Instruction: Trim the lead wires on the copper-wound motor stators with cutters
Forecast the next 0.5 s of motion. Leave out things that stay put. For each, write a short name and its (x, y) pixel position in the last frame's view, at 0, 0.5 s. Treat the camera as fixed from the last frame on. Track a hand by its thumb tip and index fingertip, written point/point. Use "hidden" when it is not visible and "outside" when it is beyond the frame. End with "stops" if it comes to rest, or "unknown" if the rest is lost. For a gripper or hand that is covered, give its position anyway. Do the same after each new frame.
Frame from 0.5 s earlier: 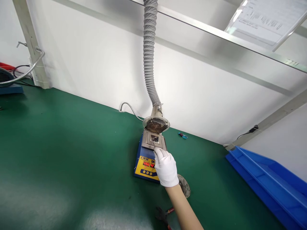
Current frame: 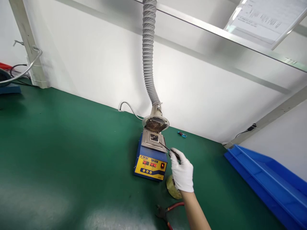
thin metal solder scraper: (167, 149) (198, 204)
right hand: (171, 151)/(170, 149) (203, 198)/(200, 198)

